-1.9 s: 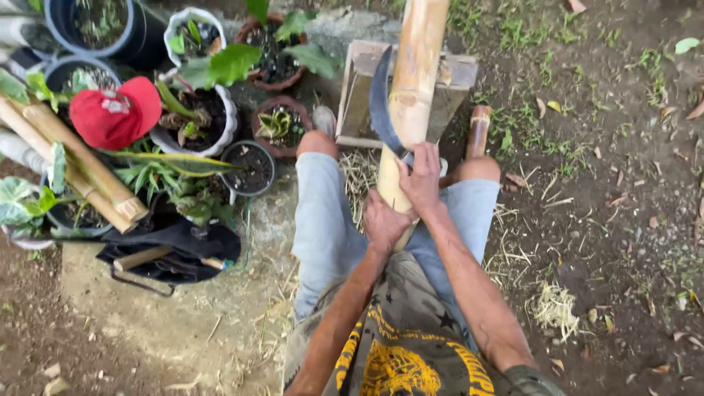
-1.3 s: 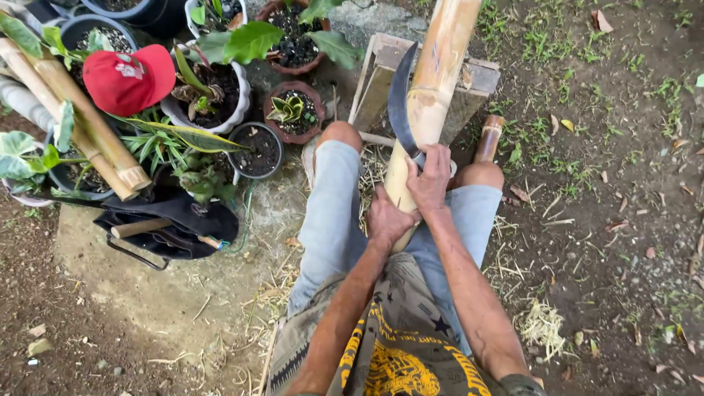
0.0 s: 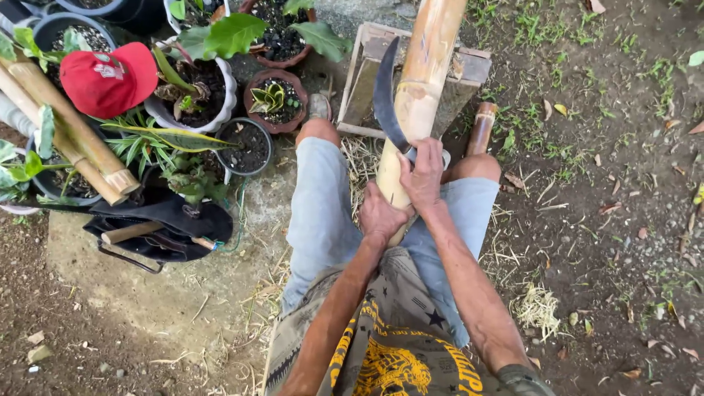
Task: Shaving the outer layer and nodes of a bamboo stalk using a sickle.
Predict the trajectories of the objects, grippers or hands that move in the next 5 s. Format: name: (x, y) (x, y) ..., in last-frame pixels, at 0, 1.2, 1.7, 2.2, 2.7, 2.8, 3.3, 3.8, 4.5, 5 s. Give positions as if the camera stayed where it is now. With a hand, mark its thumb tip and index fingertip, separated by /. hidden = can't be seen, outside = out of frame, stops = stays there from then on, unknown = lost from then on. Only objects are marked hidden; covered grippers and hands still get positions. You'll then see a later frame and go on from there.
curved sickle: (389, 124) (411, 137) (412, 125) (410, 126) (412, 114) (409, 117) (410, 111) (407, 120) (402, 140) (400, 176)
thick bamboo stalk: (416, 105) (404, 114) stops
left hand: (417, 205)/(380, 188) (376, 92)/(372, 97) (363, 77)/(364, 95) (360, 77)/(363, 94) (361, 67)/(365, 83) (360, 70)/(361, 86) (361, 64)/(363, 77) (357, 74)/(360, 87) (349, 99)/(353, 112) (361, 137)/(362, 146)
right hand: (401, 159)/(412, 146) (435, 153)/(441, 136) (475, 122)/(482, 110) (477, 99)/(471, 105) (476, 86)/(467, 95) (473, 86)/(466, 94) (475, 85)/(466, 93) (473, 90)/(465, 98) (470, 100)/(465, 109) (471, 150)/(462, 155)

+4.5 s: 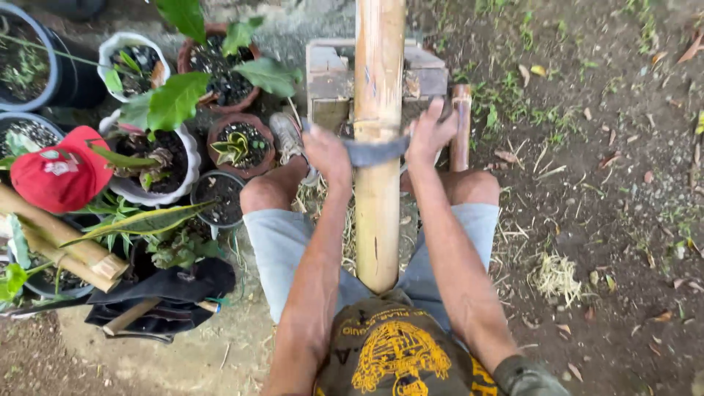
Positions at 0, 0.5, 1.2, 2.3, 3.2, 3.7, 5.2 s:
curved sickle: (377, 153) (384, 190) (380, 178) (375, 229) (380, 161) (382, 147) (382, 154)
left hand: (314, 125)/(322, 135) (335, 164)/(339, 169) (323, 146)/(332, 158) (316, 202)/(323, 205) (323, 129)/(331, 138) (319, 121)/(326, 131) (320, 128)/(331, 137)
right hand: (438, 98)/(434, 107) (450, 147)/(442, 154) (445, 138)/(438, 141) (409, 208)/(405, 209) (447, 118)/(440, 129) (440, 89)/(437, 100) (445, 102)/(443, 108)

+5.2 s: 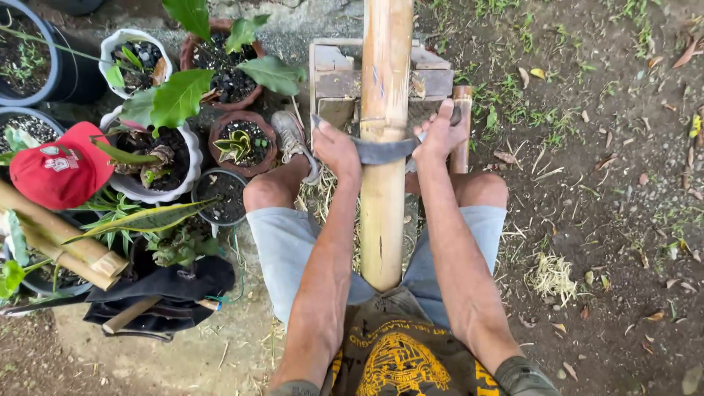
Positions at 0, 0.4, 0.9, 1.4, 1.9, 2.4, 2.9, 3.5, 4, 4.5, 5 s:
curved sickle: (385, 152) (381, 167) (381, 170) (383, 151) (383, 138) (386, 134) (387, 131) (387, 134) (381, 172) (382, 146) (383, 155)
left hand: (322, 123)/(333, 132) (320, 141)/(328, 147) (320, 143)/(330, 150) (322, 121)/(330, 130) (323, 104)/(332, 115) (324, 98)/(334, 109) (323, 97)/(333, 109) (323, 101)/(332, 110) (321, 142)/(332, 151) (322, 110)/(331, 120) (321, 115)/(332, 125)
right hand: (450, 101)/(448, 107) (444, 124)/(446, 120) (449, 121)/(452, 116) (450, 100)/(443, 109) (453, 93)/(456, 91) (455, 87)/(448, 89) (459, 79)/(451, 88) (459, 79)/(449, 87) (447, 124)/(440, 128) (452, 94)/(442, 98) (451, 90)/(441, 104)

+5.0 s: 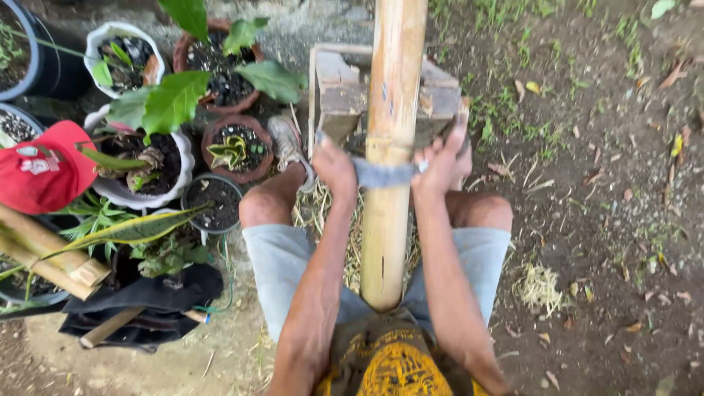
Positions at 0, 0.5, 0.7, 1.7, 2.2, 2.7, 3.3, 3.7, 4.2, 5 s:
curved sickle: (387, 175) (388, 143) (385, 176) (389, 130) (389, 151) (390, 131) (413, 82) (385, 227) (376, 232) (377, 237)
left hand: (322, 128)/(333, 138) (325, 103)/(336, 117) (323, 140)/(335, 149) (325, 92)/(336, 106) (324, 114)/(331, 123) (324, 84)/(331, 91) (333, 20)/(349, 40) (330, 191)/(338, 197) (328, 206)/(333, 213) (324, 205)/(327, 208)
right hand: (463, 115)/(451, 128) (470, 94)/(456, 104) (459, 126)/(451, 131) (466, 88)/(453, 99) (464, 105)/(451, 115) (473, 84)/(457, 94) (532, 34)/(503, 43) (459, 190)/(446, 194) (440, 195)/(429, 199) (436, 214)/(445, 203)

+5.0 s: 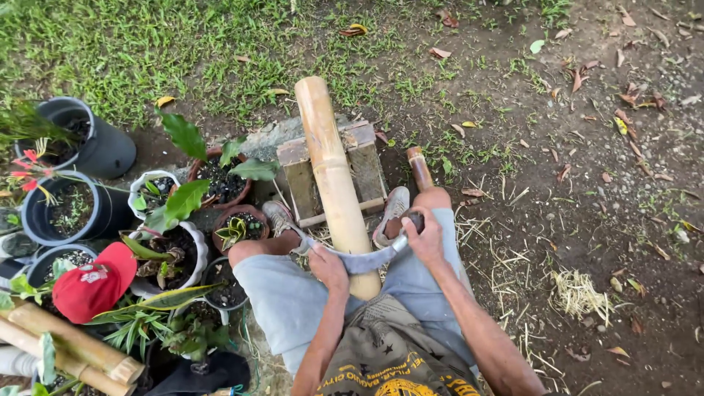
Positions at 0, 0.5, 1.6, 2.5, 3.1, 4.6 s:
curved sickle: (368, 261) (356, 285) (402, 199) (359, 178) (337, 194) (346, 195)
left hand: (316, 246)/(323, 254) (305, 267)/(314, 276) (358, 258)/(339, 250) (370, 257)/(371, 248) (372, 256)/(361, 247) (288, 185)/(299, 194)
right hand: (405, 220)/(411, 211) (382, 288)/(377, 262) (404, 226)/(403, 233) (376, 191)/(374, 180) (357, 200)/(352, 179) (380, 158)/(398, 148)

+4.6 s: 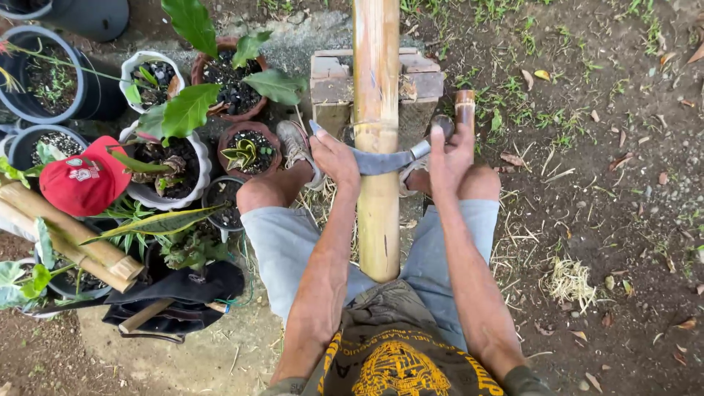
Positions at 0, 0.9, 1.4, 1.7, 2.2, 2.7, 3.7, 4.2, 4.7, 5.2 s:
curved sickle: (384, 163) (381, 156) (378, 157) (376, 149) (378, 169) (375, 153) (374, 164) (373, 153) (376, 148) (373, 164)
left hand: (319, 132)/(328, 142) (319, 129)/(328, 139) (315, 118)/(326, 130) (313, 118)/(321, 130) (320, 139)/(325, 143) (314, 130)/(324, 142) (314, 139)/(325, 148) (316, 125)/(326, 134) (314, 119)/(326, 127) (311, 133)/(322, 143)
right hand: (438, 132)/(463, 124) (444, 116)/(435, 116) (436, 103)/(430, 104) (436, 102)/(429, 107) (436, 125)/(430, 126) (433, 101)/(428, 103) (431, 114)/(441, 108) (435, 109)/(435, 107) (439, 104)/(436, 107) (435, 116)/(430, 116)

